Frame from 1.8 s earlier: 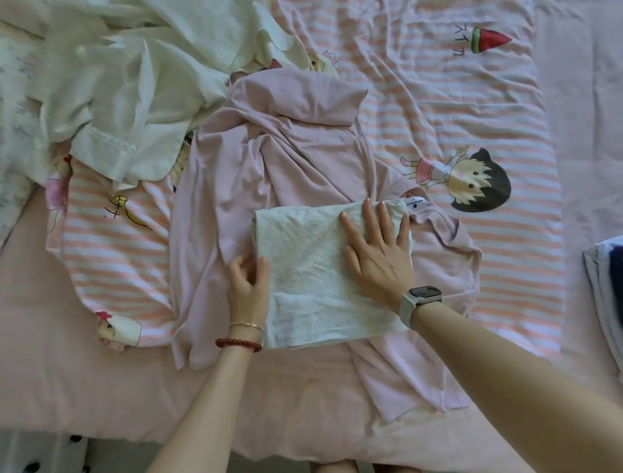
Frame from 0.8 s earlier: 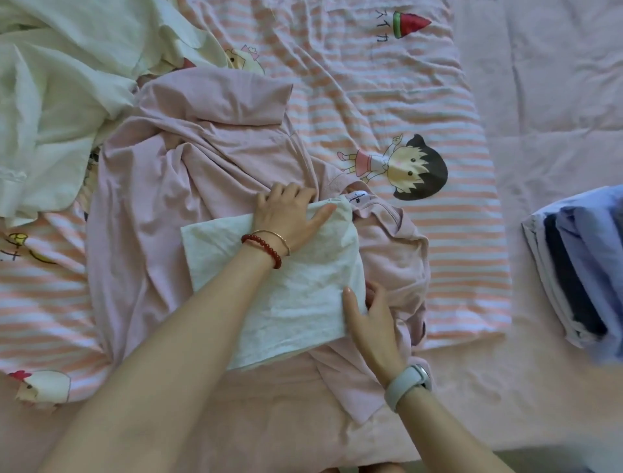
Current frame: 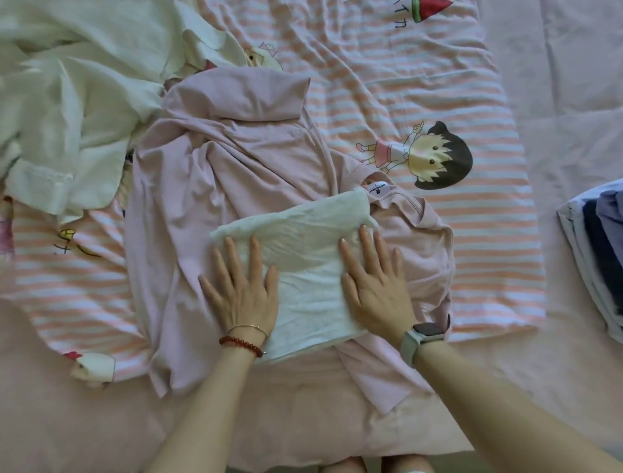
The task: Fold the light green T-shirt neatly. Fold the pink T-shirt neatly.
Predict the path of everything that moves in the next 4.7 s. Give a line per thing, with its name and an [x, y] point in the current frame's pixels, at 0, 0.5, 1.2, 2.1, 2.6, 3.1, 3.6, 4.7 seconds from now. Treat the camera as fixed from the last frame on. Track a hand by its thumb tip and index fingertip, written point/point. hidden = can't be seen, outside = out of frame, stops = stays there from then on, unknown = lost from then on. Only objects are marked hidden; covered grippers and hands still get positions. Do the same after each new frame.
light green T-shirt: [300, 275] [307, 275] [401, 344] outside outside outside stops
pink T-shirt: [268, 195] [268, 195] [268, 195] [268, 195] [268, 195] [268, 195] [268, 195] [277, 309]
left hand: [270, 266]/[247, 237] [243, 275]/[233, 279] [344, 343]/[324, 328] outside outside [479, 363]/[456, 329] [260, 264]/[256, 237] [125, 357]/[133, 302]
right hand: [346, 269]/[345, 232] [361, 249]/[366, 240] [489, 332]/[490, 308] outside outside [609, 347]/[589, 311] [398, 216]/[421, 175] [226, 270]/[201, 265]

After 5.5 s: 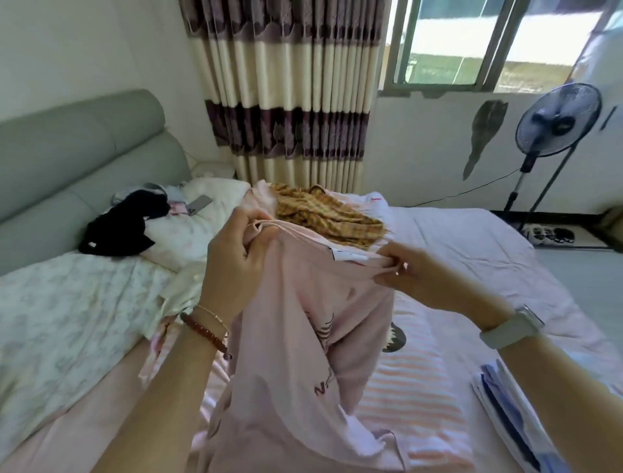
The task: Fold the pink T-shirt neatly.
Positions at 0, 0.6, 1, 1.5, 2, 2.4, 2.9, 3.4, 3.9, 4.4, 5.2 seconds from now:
pink T-shirt: [302, 351] [315, 429] [300, 403] [318, 394] [327, 323] [319, 345] [318, 369] [319, 358] [319, 355] [320, 354] [314, 377]
left hand: [275, 224]/[270, 219] [219, 283]/[213, 298] [186, 236]/[183, 254] [17, 10]/[10, 55] [262, 170]/[254, 180] [292, 242]/[284, 231] [270, 311]/[253, 303] [252, 290]/[247, 281] [287, 268]/[283, 270] [294, 272]/[291, 262] [296, 367]/[292, 356]
right hand: [373, 280]/[378, 270] [402, 329]/[395, 296] [445, 276]/[467, 276] unknown

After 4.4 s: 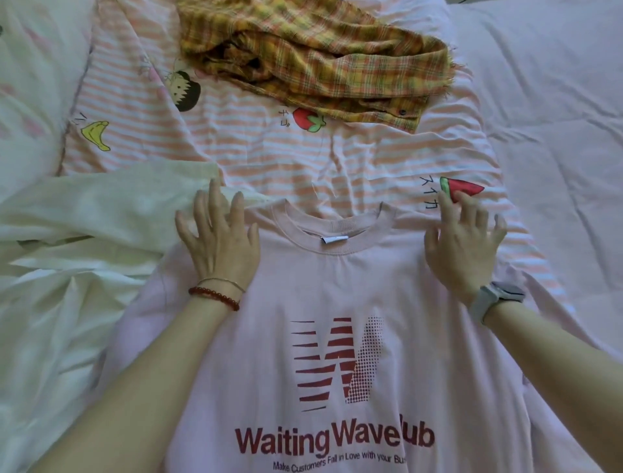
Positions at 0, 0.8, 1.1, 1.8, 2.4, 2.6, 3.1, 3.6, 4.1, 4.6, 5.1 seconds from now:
pink T-shirt: [336, 390] [334, 464] outside outside outside outside outside outside outside outside outside
left hand: [249, 228]/[237, 199] outside/[279, 443] outside outside outside outside outside outside outside outside outside
right hand: [436, 225]/[443, 194] outside/[411, 454] outside outside outside outside outside outside outside outside outside

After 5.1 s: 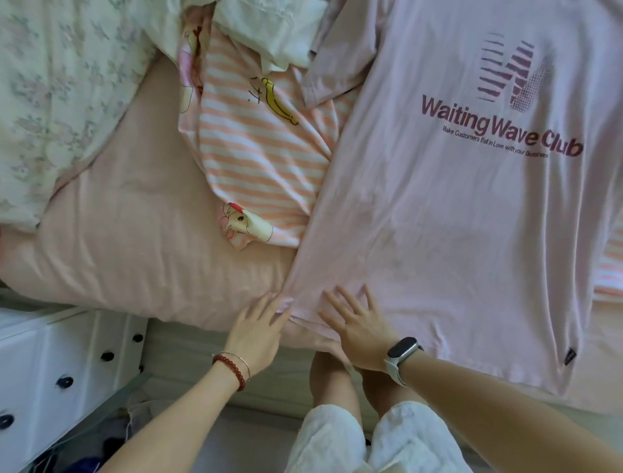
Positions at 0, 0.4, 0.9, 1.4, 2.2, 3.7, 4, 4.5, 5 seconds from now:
pink T-shirt: [472, 190] [496, 152] [504, 132] [520, 134] [512, 125] [484, 156] [449, 165] [488, 139] [525, 133]
left hand: [277, 328]/[288, 301] [307, 163]/[306, 155] [332, 62]/[321, 82] [467, 82]/[462, 88] outside [452, 71]/[465, 30] [562, 128]/[580, 90] outside outside
right hand: [342, 337]/[319, 310] [368, 195]/[357, 162] [393, 76]/[384, 50] [487, 46]/[472, 44] [514, 36]/[511, 36] [502, 123]/[508, 95] outside outside outside

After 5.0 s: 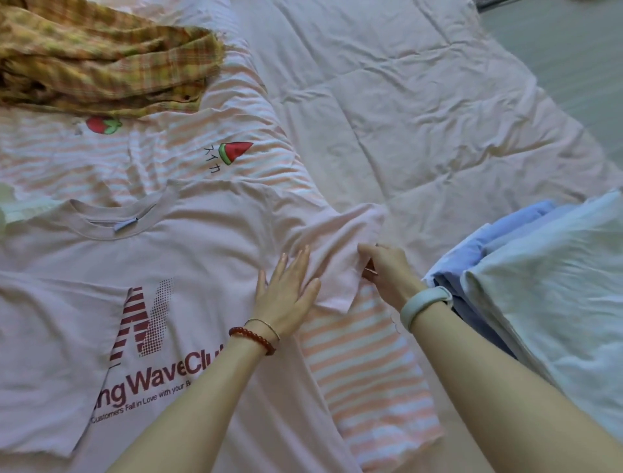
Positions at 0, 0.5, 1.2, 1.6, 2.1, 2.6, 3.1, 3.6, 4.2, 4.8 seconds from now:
pink T-shirt: [161, 375] [161, 379] [156, 401] [155, 402] [148, 391] [158, 347] [94, 434] outside outside outside
left hand: [316, 276]/[306, 241] [316, 298]/[313, 262] [169, 298]/[187, 304] [154, 308]/[141, 308] [87, 296]/[88, 268] [39, 241]/[23, 231] outside outside [76, 425]/[59, 379] outside/[1, 379]
right hand: [358, 249]/[354, 251] [386, 266]/[385, 276] [266, 380]/[248, 345] [251, 384]/[238, 351] [216, 331]/[209, 313] [215, 188]/[224, 167] [213, 268]/[227, 266] outside [207, 386]/[195, 345] [268, 306]/[259, 288]

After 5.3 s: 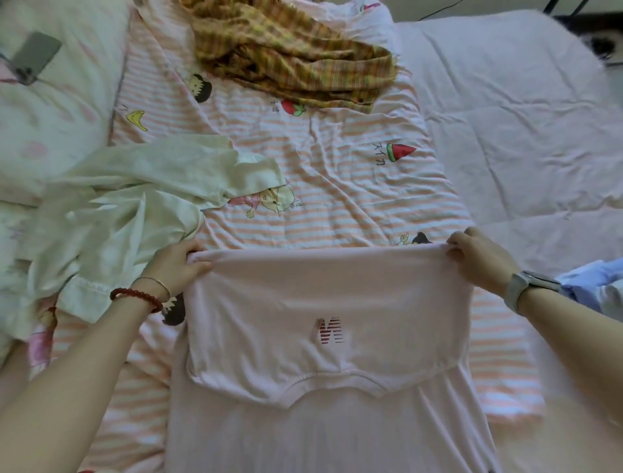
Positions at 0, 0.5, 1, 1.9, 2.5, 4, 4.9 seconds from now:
pink T-shirt: [329, 361] [322, 346] [320, 386] [323, 390] [335, 364] [337, 290] [328, 296]
left hand: [208, 260]/[206, 253] [178, 271]/[178, 265] outside/[189, 468] [199, 325]/[172, 318] [160, 296]/[161, 296] [177, 259]/[180, 270] [185, 322]/[184, 322]
right hand: [453, 245]/[449, 242] [480, 263]/[474, 255] [485, 448]/[474, 435] [439, 314]/[462, 304] [490, 277]/[492, 274] [263, 271]/[254, 248] [256, 328]/[246, 298]

